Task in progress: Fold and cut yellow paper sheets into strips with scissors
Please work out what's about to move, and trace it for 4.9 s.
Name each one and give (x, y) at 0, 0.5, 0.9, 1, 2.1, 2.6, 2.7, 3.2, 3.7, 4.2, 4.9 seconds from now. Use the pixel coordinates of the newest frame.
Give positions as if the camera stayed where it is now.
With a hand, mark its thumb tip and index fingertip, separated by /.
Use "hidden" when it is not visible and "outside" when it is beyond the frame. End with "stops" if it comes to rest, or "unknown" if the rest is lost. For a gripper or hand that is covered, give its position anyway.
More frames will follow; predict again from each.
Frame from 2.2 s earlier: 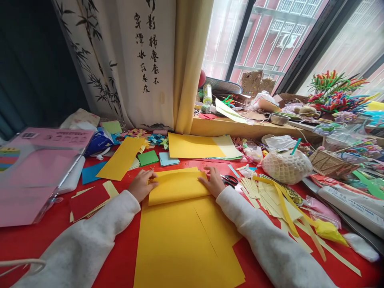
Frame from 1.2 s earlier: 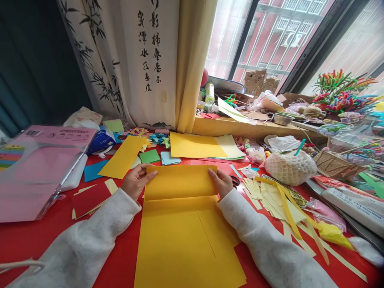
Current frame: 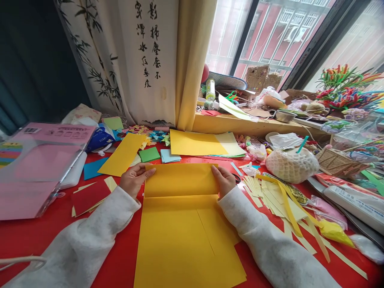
folded yellow paper sheet: (181, 180) (182, 179) (182, 180) (182, 180) (182, 180) (182, 181) (182, 182) (183, 191) stops
left hand: (157, 169)/(152, 165) (157, 169)/(153, 166) (156, 169)/(152, 166) (156, 168)/(152, 166) (156, 170)/(152, 166) (156, 170)/(152, 169) (157, 173)/(153, 172) (158, 181)/(156, 182) (157, 182)/(160, 181) (159, 184)/(163, 184) (166, 194)/(171, 186)
right hand: (214, 167)/(211, 167) (215, 168)/(211, 167) (215, 168)/(211, 168) (215, 168)/(212, 168) (215, 168)/(213, 167) (214, 167)/(212, 166) (212, 168)/(210, 168) (207, 176)/(207, 177) stops

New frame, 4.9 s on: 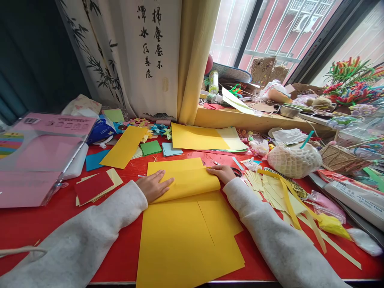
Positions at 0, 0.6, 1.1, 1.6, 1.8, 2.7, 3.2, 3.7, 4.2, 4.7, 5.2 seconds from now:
folded yellow paper sheet: (184, 184) (185, 183) (184, 181) (183, 185) (184, 185) (183, 186) (183, 185) (175, 190) (177, 198) (186, 211) (173, 218)
folded yellow paper sheet: (219, 214) (219, 214) (219, 214) (219, 214) (219, 214) (219, 214) (224, 209) (221, 199) (220, 201) (225, 211) (195, 210)
left hand: (168, 186)/(173, 178) (170, 199)/(174, 179) (170, 198)/(174, 179) (170, 198)/(174, 179) (171, 196)/(174, 179) (149, 227)/(153, 204) (169, 199)/(171, 192) (163, 188)/(158, 197) (172, 199)/(174, 179) (170, 188)/(174, 186) (160, 171)/(164, 174)
right hand: (207, 170)/(206, 171) (208, 165)/(208, 163) (172, 233)/(172, 200) (218, 215)/(211, 196) (224, 212)/(216, 196) (226, 212)/(219, 196) (218, 231)/(221, 205) (219, 233)/(224, 208) (230, 219)/(236, 201) (244, 212)/(240, 193) (216, 224)/(208, 202)

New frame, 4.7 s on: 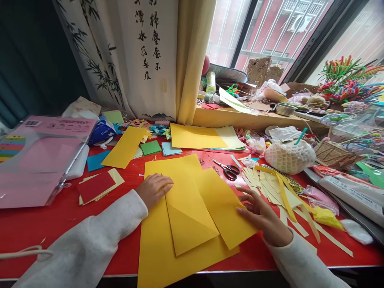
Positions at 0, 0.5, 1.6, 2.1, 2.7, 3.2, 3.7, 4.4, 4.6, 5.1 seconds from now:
folded yellow paper sheet: (186, 206) (174, 214) hidden hidden hidden hidden hidden hidden hidden hidden
folded yellow paper sheet: (223, 203) (195, 201) (192, 205) (192, 207) (191, 208) (192, 200) (190, 184) (189, 177) (184, 175) (179, 165)
left hand: (171, 186)/(174, 184) (160, 169)/(164, 173) (170, 169)/(170, 164) (170, 169)/(170, 166) (168, 167)/(169, 166) (178, 179)/(173, 185) (178, 179)/(178, 182) (180, 182)/(182, 178) (178, 182)/(178, 179) (173, 174)/(174, 171)
right hand: (241, 205)/(237, 189) (215, 217)/(207, 198) (196, 178)/(192, 175) (198, 178)/(193, 179) (196, 179)/(193, 180) (201, 174)/(197, 174) (200, 176)/(196, 176) (200, 176)/(195, 175) (206, 169)/(202, 170) (231, 173)/(228, 167)

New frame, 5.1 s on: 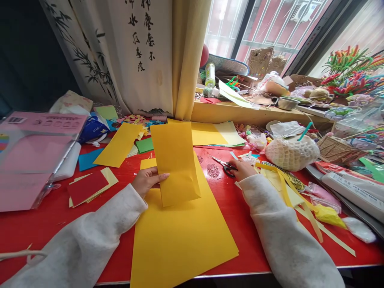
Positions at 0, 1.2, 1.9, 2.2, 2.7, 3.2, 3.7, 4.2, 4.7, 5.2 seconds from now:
folded yellow paper sheet: (175, 164) (169, 162) (167, 158) (175, 165) (189, 184) (191, 178) (191, 182) (190, 181) (191, 182) (191, 179)
black-handled scissors: (227, 166) (209, 173) (220, 154) (216, 158) (214, 169) (219, 165) (218, 167) (216, 168) (215, 169) (218, 167)
left hand: (169, 174)/(170, 170) (164, 170)/(165, 167) (162, 167)/(163, 164) (168, 172)/(170, 169) (180, 188)/(183, 181) (181, 193)/(184, 189) (183, 198)/(189, 182) (181, 199)/(187, 175) (182, 199)/(188, 176) (182, 191)/(176, 165)
right hand: (231, 170)/(228, 164) (209, 174)/(212, 172) (218, 163)/(221, 148) (213, 166)/(214, 154) (202, 172)/(201, 161) (207, 168)/(210, 155) (206, 169)/(208, 157) (204, 170)/(205, 159) (203, 172)/(205, 161) (206, 169)/(208, 159)

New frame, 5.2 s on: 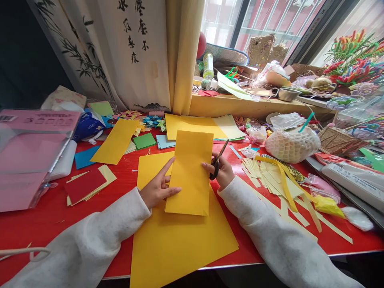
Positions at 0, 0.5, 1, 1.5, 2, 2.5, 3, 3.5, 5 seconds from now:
folded yellow paper sheet: (190, 174) (196, 166) (196, 166) (197, 170) (190, 205) (189, 205) (185, 191) (186, 179) (148, 138)
black-handled scissors: (217, 161) (221, 159) (223, 158) (225, 156) (206, 169) (205, 170) (209, 167) (213, 165) (198, 185)
left hand: (180, 186)/(174, 160) (180, 187)/(180, 177) (180, 188)/(183, 179) (182, 194)/(185, 184) (169, 169)/(168, 168) (168, 169)/(166, 167) (175, 177)/(176, 172) (178, 180)/(173, 157) (156, 165)/(147, 134)
right hand: (205, 163)/(207, 154) (209, 159)/(213, 152) (209, 159)/(213, 151) (214, 156)/(217, 148) (195, 178)/(197, 167) (194, 179)/(196, 168) (196, 174)/(200, 164) (199, 169)/(203, 161) (190, 195)/(187, 187)

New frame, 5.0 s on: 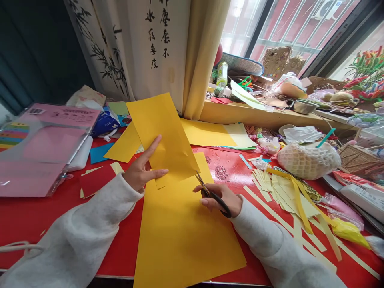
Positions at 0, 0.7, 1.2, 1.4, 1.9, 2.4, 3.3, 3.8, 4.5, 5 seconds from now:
folded yellow paper sheet: (164, 140) (165, 142) (165, 142) (165, 142) (166, 145) (169, 149) (177, 157) (191, 176) (178, 153) (169, 148)
black-handled scissors: (208, 192) (207, 192) (206, 191) (206, 190) (205, 190) (205, 190) (226, 174) (218, 177) (215, 185) (208, 191)
left hand: (169, 168)/(162, 136) (172, 171)/(165, 139) (171, 171)/(164, 138) (171, 170)/(163, 138) (172, 172)/(166, 140) (175, 174)/(169, 143) (177, 180)/(174, 149) (186, 194)/(180, 158) (177, 175)/(177, 171) (175, 170)/(175, 166)
right hand: (200, 201)/(196, 193) (197, 199)/(194, 192) (196, 197)/(197, 196) (195, 198)/(200, 198) (195, 194)/(198, 199) (195, 195)/(198, 199) (213, 176)/(211, 167) (207, 185)/(205, 171) (207, 188)/(206, 191) (201, 195)/(202, 201)

